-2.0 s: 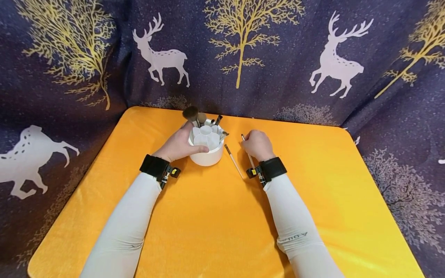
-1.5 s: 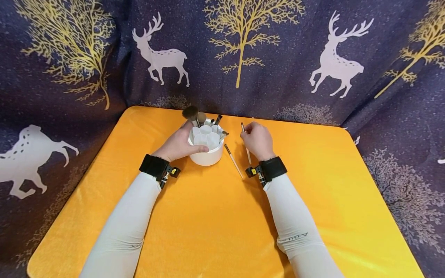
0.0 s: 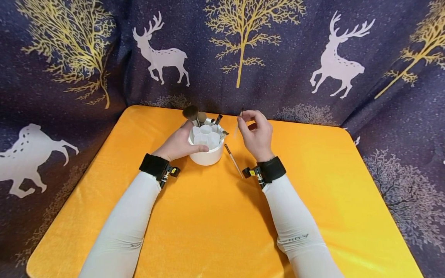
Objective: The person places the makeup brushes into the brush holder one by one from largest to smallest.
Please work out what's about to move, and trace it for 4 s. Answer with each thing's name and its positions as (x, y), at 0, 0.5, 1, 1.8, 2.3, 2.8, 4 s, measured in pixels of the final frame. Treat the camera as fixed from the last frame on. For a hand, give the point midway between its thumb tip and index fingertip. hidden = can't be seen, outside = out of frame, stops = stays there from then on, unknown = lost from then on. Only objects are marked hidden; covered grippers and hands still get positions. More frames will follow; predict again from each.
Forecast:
thin white makeup brush with small tip: (238, 124) (236, 122) (233, 122) (221, 135) stops
right hand: (240, 115) (240, 115) (237, 116) (233, 116) (235, 116) (237, 117) (235, 125)

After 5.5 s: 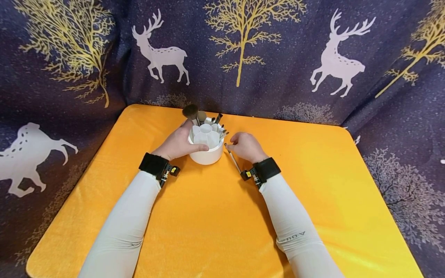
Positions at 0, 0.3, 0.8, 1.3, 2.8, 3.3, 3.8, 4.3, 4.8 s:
thin white makeup brush with dark tip: (234, 161) (234, 161) (234, 160) (238, 159) (237, 144) (236, 136) (235, 130) (234, 125) (233, 123)
right hand: (228, 145) (228, 150) (229, 154) (232, 157) (235, 137) (234, 130) (236, 123) (236, 119) (235, 119)

